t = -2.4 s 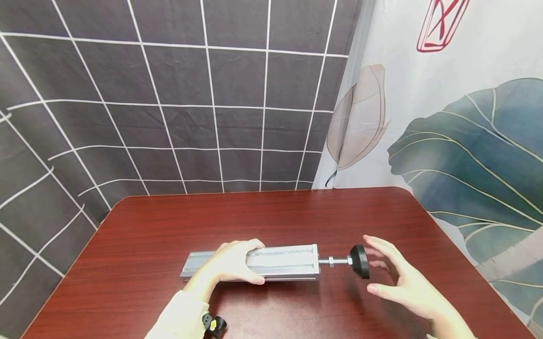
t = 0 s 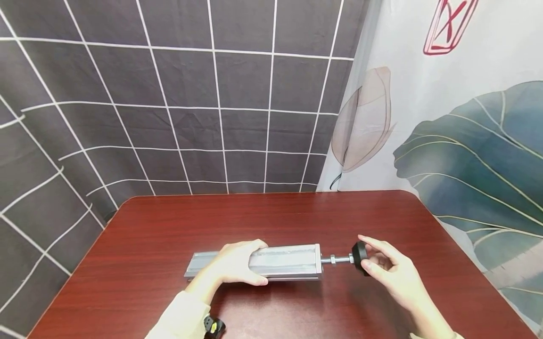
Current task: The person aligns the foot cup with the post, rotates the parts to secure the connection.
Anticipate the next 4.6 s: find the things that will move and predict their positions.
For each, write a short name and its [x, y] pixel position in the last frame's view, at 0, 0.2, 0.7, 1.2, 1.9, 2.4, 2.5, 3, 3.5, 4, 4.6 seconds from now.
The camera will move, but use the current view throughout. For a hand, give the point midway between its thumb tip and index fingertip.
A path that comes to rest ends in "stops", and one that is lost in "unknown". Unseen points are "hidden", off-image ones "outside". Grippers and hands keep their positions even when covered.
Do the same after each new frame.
right hand: [366, 251] [366, 249] [365, 249] [368, 264] [364, 255] [370, 265] [369, 268] [363, 256] [372, 261] stops

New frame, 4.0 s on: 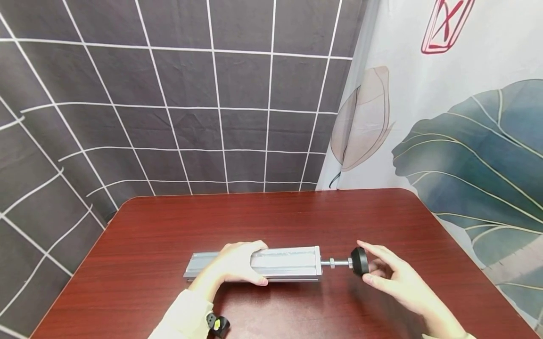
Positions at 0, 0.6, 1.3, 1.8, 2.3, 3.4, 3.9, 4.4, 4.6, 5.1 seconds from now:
right hand: [366, 262] [368, 259] [368, 262] [366, 258] [364, 271] [363, 250] [371, 257] [365, 269] [365, 260] [367, 256]

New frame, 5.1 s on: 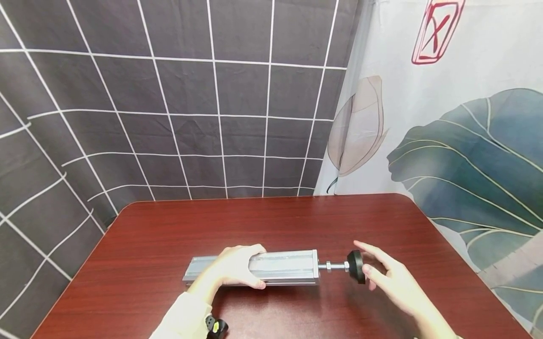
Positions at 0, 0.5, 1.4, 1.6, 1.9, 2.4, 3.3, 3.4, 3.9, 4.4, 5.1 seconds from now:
right hand: [363, 258] [364, 278] [364, 264] [364, 272] [361, 273] [359, 266] [362, 271] [362, 270] [359, 262] [367, 269] [363, 264]

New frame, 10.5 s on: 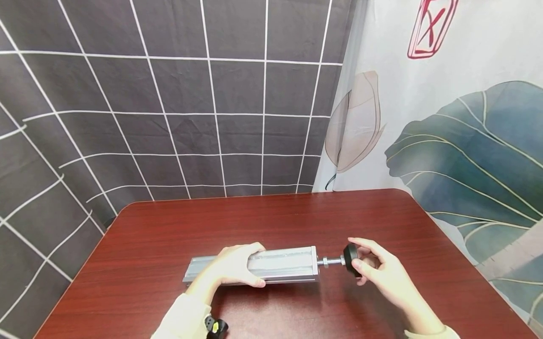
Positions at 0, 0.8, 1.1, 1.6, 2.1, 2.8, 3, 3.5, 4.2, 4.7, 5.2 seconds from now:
right hand: [355, 253] [356, 250] [362, 253] [361, 265] [359, 258] [361, 273] [360, 266] [362, 265] [359, 266] [361, 264] [361, 272]

